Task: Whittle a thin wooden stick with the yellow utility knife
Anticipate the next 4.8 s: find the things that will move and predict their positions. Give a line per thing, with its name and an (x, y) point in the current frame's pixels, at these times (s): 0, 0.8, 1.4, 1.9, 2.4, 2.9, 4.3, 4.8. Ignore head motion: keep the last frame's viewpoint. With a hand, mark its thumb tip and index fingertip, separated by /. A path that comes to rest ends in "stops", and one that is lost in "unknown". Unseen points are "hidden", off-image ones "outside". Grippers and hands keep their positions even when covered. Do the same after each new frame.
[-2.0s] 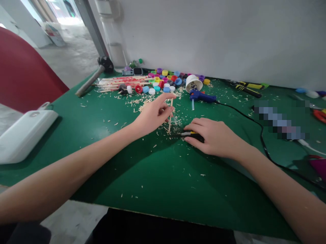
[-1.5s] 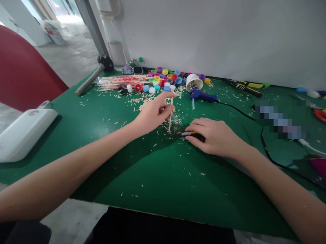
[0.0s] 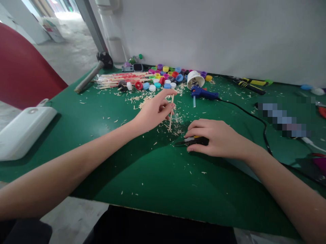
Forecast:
yellow and black utility knife: (199, 140) (199, 140) (200, 140) (200, 141) (200, 142) (200, 141) (201, 140) (200, 128)
left hand: (173, 106)/(178, 96) (173, 106)/(178, 96) (173, 106)/(178, 96) (173, 106)/(178, 96) (173, 106)/(178, 96) (173, 106)/(178, 96) (174, 106)/(179, 96) (180, 104)/(186, 95)
right hand: (188, 147)/(187, 140) (189, 147)/(188, 143) (188, 143)/(190, 143) (189, 147)/(190, 145) (188, 153)/(191, 145) (189, 145)/(193, 146) (187, 143)/(190, 144) (187, 127)/(192, 127)

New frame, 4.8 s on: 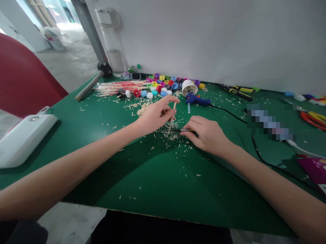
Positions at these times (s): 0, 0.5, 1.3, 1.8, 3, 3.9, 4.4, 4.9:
thin wooden stick: (172, 117) (177, 111) (178, 112) (178, 112) (178, 112) (170, 100) stops
yellow and black utility knife: (194, 132) (190, 122) (191, 124) (191, 125) (192, 125) (196, 120) (189, 120) (190, 119)
left hand: (174, 111)/(180, 103) (179, 107)/(184, 102) (179, 108)/(186, 103) (179, 109)/(187, 102) (179, 108)/(187, 101) (170, 94)/(174, 88) (170, 94)/(175, 86) (171, 97)/(176, 89)
right hand: (182, 132)/(186, 132) (177, 126)/(182, 122) (179, 125)/(182, 125) (178, 125)/(183, 125) (182, 128)/(179, 125) (200, 127)/(200, 125) (190, 127)/(191, 127) (187, 126)/(196, 130)

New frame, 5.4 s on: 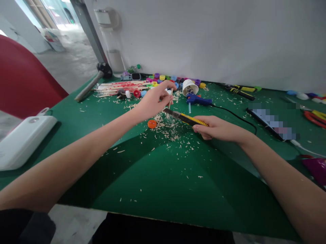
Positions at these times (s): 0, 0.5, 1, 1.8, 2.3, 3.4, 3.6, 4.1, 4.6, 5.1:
thin wooden stick: (171, 102) (171, 105) (172, 108) (174, 110) stops
yellow and black utility knife: (191, 119) (189, 122) (189, 123) (189, 125) (190, 125) (189, 124) (189, 125) (184, 129) (186, 131) (189, 130)
left hand: (172, 98)/(177, 91) (172, 100)/(177, 94) (173, 103)/(178, 98) (175, 104)/(181, 99) stops
right hand: (192, 128)/(193, 131) (189, 127)/(190, 129) (186, 129)/(191, 130) (188, 129)/(190, 130) (189, 130)/(188, 130) (190, 130)/(196, 133) (189, 130)/(194, 132) (178, 133)/(184, 129) (178, 133)/(179, 132) (178, 131)/(182, 133)

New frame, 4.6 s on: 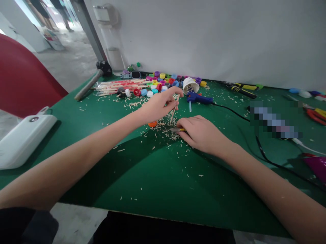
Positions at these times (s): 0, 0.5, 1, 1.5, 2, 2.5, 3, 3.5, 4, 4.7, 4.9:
yellow and black utility knife: (186, 129) (189, 129) (193, 126) stops
left hand: (177, 103)/(183, 98) (178, 102)/(184, 97) (180, 107)/(186, 103) (180, 107)/(185, 104) stops
right hand: (178, 132)/(179, 130) (179, 130)/(183, 131) (179, 128)/(183, 126) (177, 127)/(185, 126) (179, 125)/(182, 125) (180, 126)/(184, 126) (179, 127)/(181, 127) (180, 129)/(182, 127) (178, 128)/(178, 127) (179, 127)/(182, 126) (179, 126)/(181, 125)

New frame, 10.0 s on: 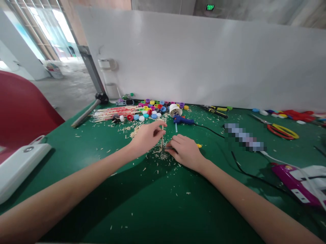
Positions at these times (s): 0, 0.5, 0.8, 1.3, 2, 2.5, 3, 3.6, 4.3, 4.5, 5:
left hand: (164, 132)/(167, 128) (167, 136)/(172, 133) (167, 135)/(172, 132) (164, 132)/(168, 130) (167, 134)/(171, 131) (166, 134)/(171, 132) (166, 133)/(171, 131) (165, 135)/(170, 131) (165, 134)/(169, 131) stops

